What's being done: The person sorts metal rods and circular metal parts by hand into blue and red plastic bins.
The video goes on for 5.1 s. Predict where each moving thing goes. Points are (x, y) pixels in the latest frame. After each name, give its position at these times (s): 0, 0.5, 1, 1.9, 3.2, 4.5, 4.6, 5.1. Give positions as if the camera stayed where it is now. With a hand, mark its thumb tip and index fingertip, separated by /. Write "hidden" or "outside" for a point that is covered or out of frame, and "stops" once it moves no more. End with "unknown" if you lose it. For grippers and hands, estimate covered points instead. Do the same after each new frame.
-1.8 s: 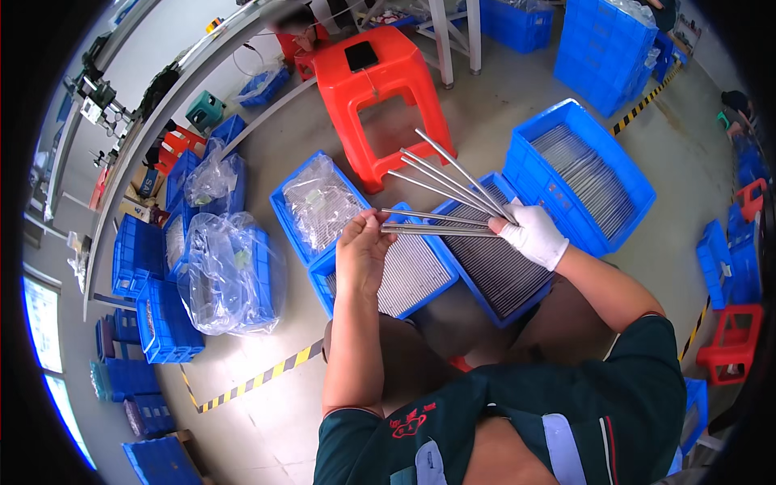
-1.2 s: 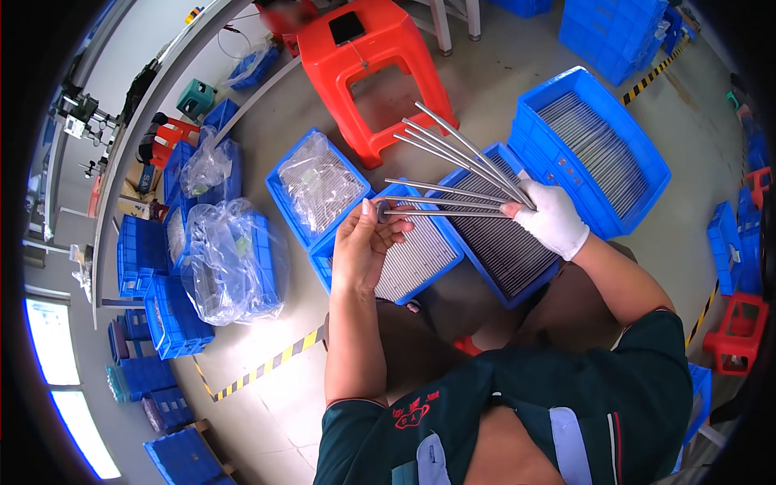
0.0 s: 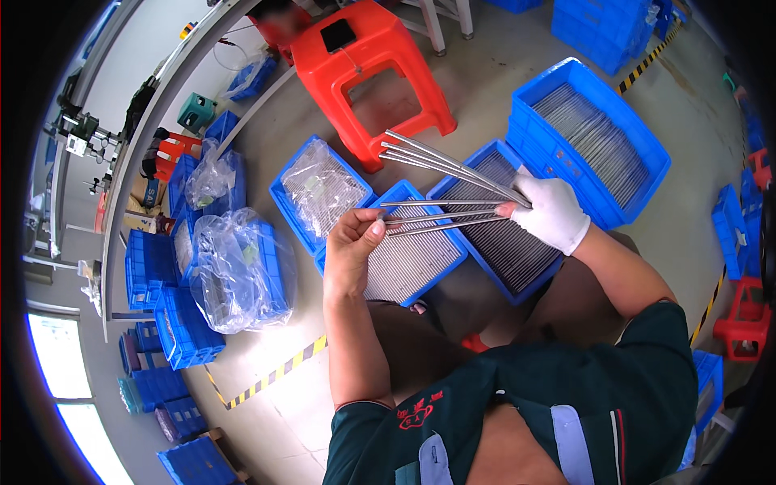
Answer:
small round metal ring gauge: (381, 222) (387, 215) (370, 218) (365, 208) (333, 222) (364, 230) (366, 230) (382, 234)
bunch of metal rods: (458, 192) (457, 190) (460, 198) (453, 220) (454, 232) (444, 259) stops
left hand: (380, 221)/(383, 215) (385, 221)/(383, 211) (364, 213)/(372, 214) (357, 206)/(370, 206) (339, 226)/(339, 212) (361, 233)/(367, 217) (365, 232)/(373, 217) (382, 239)/(386, 223)
right hand: (505, 211)/(522, 201) (504, 208)/(522, 201) (504, 214)/(523, 208) (496, 230)/(504, 230) (499, 240)/(501, 250) (490, 262)/(495, 276) stops

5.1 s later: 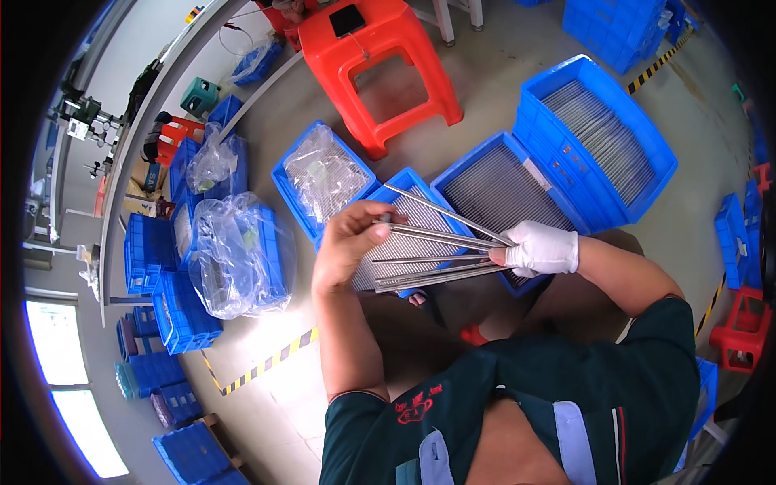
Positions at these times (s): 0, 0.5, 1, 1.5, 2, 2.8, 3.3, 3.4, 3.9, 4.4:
small round metal ring gauge: (386, 219) (375, 213) (330, 210) (329, 215) (242, 319) (241, 346) (245, 347) (245, 346) (250, 345) (245, 326)
bunch of metal rods: (445, 249) (446, 264) (451, 268) (396, 257) (367, 242) (370, 265) (374, 265) (373, 264) (373, 267) hidden
left hand: (386, 225)/(390, 209) (368, 210)/(381, 203) (323, 208)/(332, 200) (318, 212)/(336, 201) (226, 330)/(237, 306) (221, 355)/(233, 330) (223, 354)/(237, 329) (224, 353)/(238, 329) (228, 352)/(242, 329) (228, 329)/(242, 309)
right hand: (491, 254)/(503, 268) (490, 272)/(506, 284) (498, 273)/(502, 282) (409, 292)/(425, 276) (334, 220)/(346, 226) (368, 261)/(370, 255) (376, 272)/(379, 264) (372, 272)/(378, 263) (376, 274)/(378, 272) (378, 275)/(379, 275)

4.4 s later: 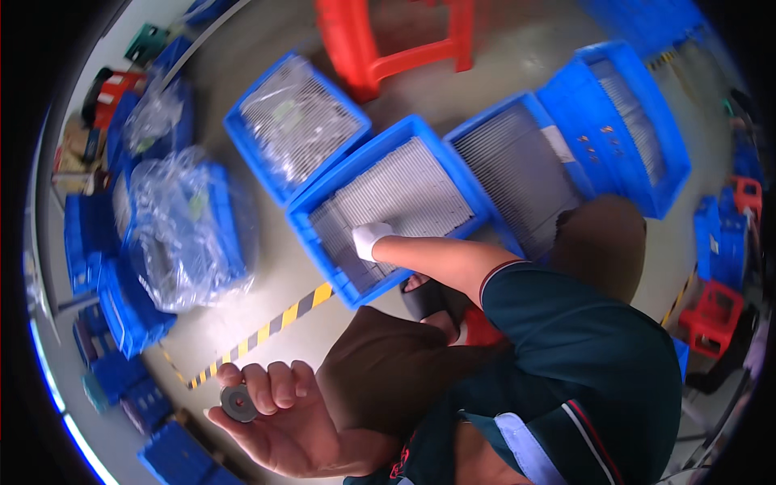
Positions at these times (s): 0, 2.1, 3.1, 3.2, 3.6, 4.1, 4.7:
small round metal ring gauge: (239, 403) (408, 202) (485, 181) (485, 179) (485, 188) (480, 171) (479, 177)
bunch of metal rods: hidden hidden (574, 148) (576, 150) (566, 164) stops
left hand: (212, 411)/(224, 374) (374, 186)/(427, 170) (473, 164)/(490, 162) (477, 169)/(490, 165) (493, 199)/(484, 169) (483, 160)/(486, 150) (480, 174)/(477, 162)
right hand: (365, 242)/(364, 240) (567, 150)/(568, 147) (611, 197)/(618, 192) (612, 197)/(621, 194) (603, 205)/(615, 195) (608, 199)/(621, 197) (608, 197)/(624, 188)

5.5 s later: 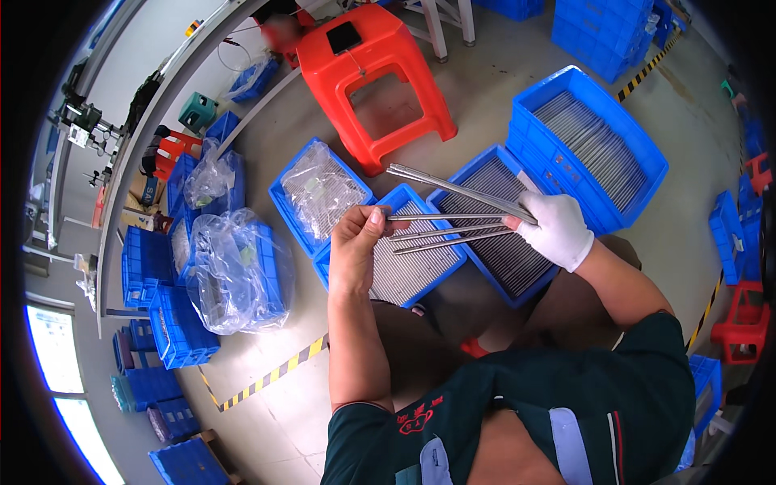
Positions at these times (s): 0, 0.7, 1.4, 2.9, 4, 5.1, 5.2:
small round metal ring gauge: (383, 216) (389, 221) (377, 215) (356, 220) (376, 220) hidden hidden
bunch of metal rods: (462, 215) (461, 217) (453, 236) (451, 245) (447, 271) (433, 210) (453, 224)
left hand: (378, 210)/(388, 210) (389, 222)/(389, 212) (368, 208)/(381, 205) (359, 219)/(361, 208) (375, 218)/(384, 208) (473, 223)/(467, 216) (459, 219)/(451, 216)
right hand: (508, 221)/(527, 217) (506, 226)/(522, 223) (497, 242)/(506, 254) (492, 256)/(504, 266) (490, 278)/(506, 281) (466, 261)/(469, 245) (470, 240)/(473, 232)

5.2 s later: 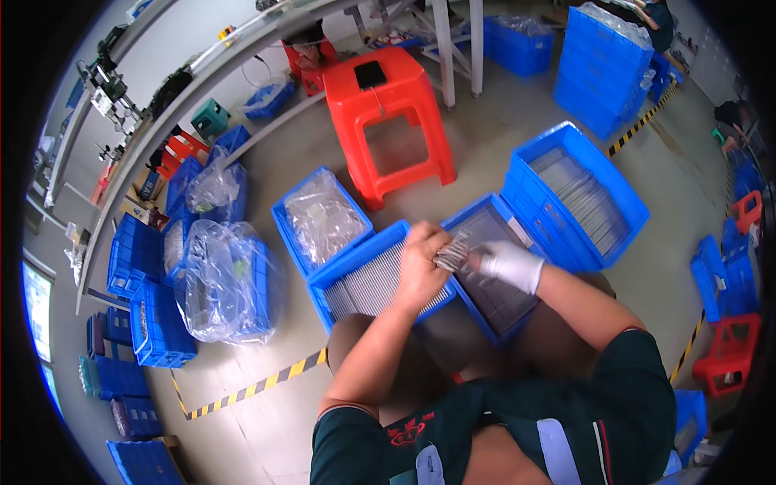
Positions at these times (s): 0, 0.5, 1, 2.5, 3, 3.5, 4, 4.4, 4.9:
small round metal ring gauge: hidden hidden (384, 243) (378, 238) (387, 247) (400, 247) (372, 241) (379, 245) (371, 254)
bunch of metal rods: (452, 255) (450, 254) (458, 207) (464, 209) (465, 210) (462, 207) (463, 217) (452, 234) (451, 242)
left hand: (459, 250)/(453, 247) (468, 266)/(468, 253) (388, 243)/(385, 231) (362, 230)/(379, 229) (368, 234)/(390, 240) (405, 250)/(401, 236) (370, 239)/(376, 233) (377, 243)/(389, 237) (376, 255)/(378, 245)
right hand: (467, 270)/(468, 266) (480, 309)/(471, 318) (489, 242)/(491, 246) (496, 242)/(502, 251) (504, 238)/(515, 234) (501, 239)/(515, 228) (500, 245)/(503, 242) (495, 259)/(497, 257) (494, 260)/(498, 258)

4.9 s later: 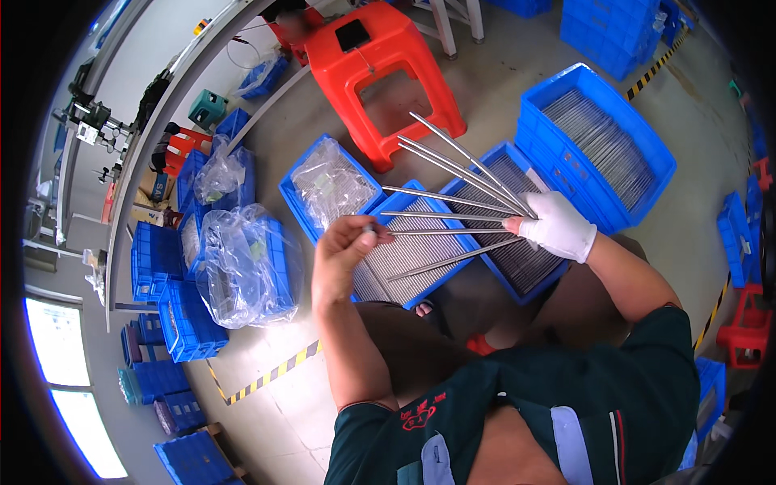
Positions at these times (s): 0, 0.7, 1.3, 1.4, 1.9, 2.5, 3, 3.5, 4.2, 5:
small round metal ring gauge: (370, 230) (397, 230) (396, 231) (397, 229) (372, 218) (394, 240) (372, 230) (390, 239) (374, 228) (339, 226)
bunch of metal rods: (458, 206) (459, 219) (455, 234) (455, 232) (450, 246) (450, 259) (450, 256) (445, 262) (447, 283) (422, 264)
left hand: (374, 232)/(377, 218) (391, 232)/(391, 220) (393, 232)/(395, 220) (398, 232)/(399, 221) (367, 218)/(379, 206) (395, 249)/(396, 231) (370, 236)/(375, 219) (393, 248)/(396, 230) (369, 229)/(378, 218) (323, 229)/(344, 218)
right hand: (508, 225)/(512, 221) (506, 230)/(519, 224) (507, 247)/(516, 238) (504, 245)/(516, 239) (502, 263)/(494, 267) (501, 272)/(498, 277) (499, 269)/(499, 277) (495, 275)/(503, 285) (496, 290)/(510, 295) (479, 296)/(483, 274)

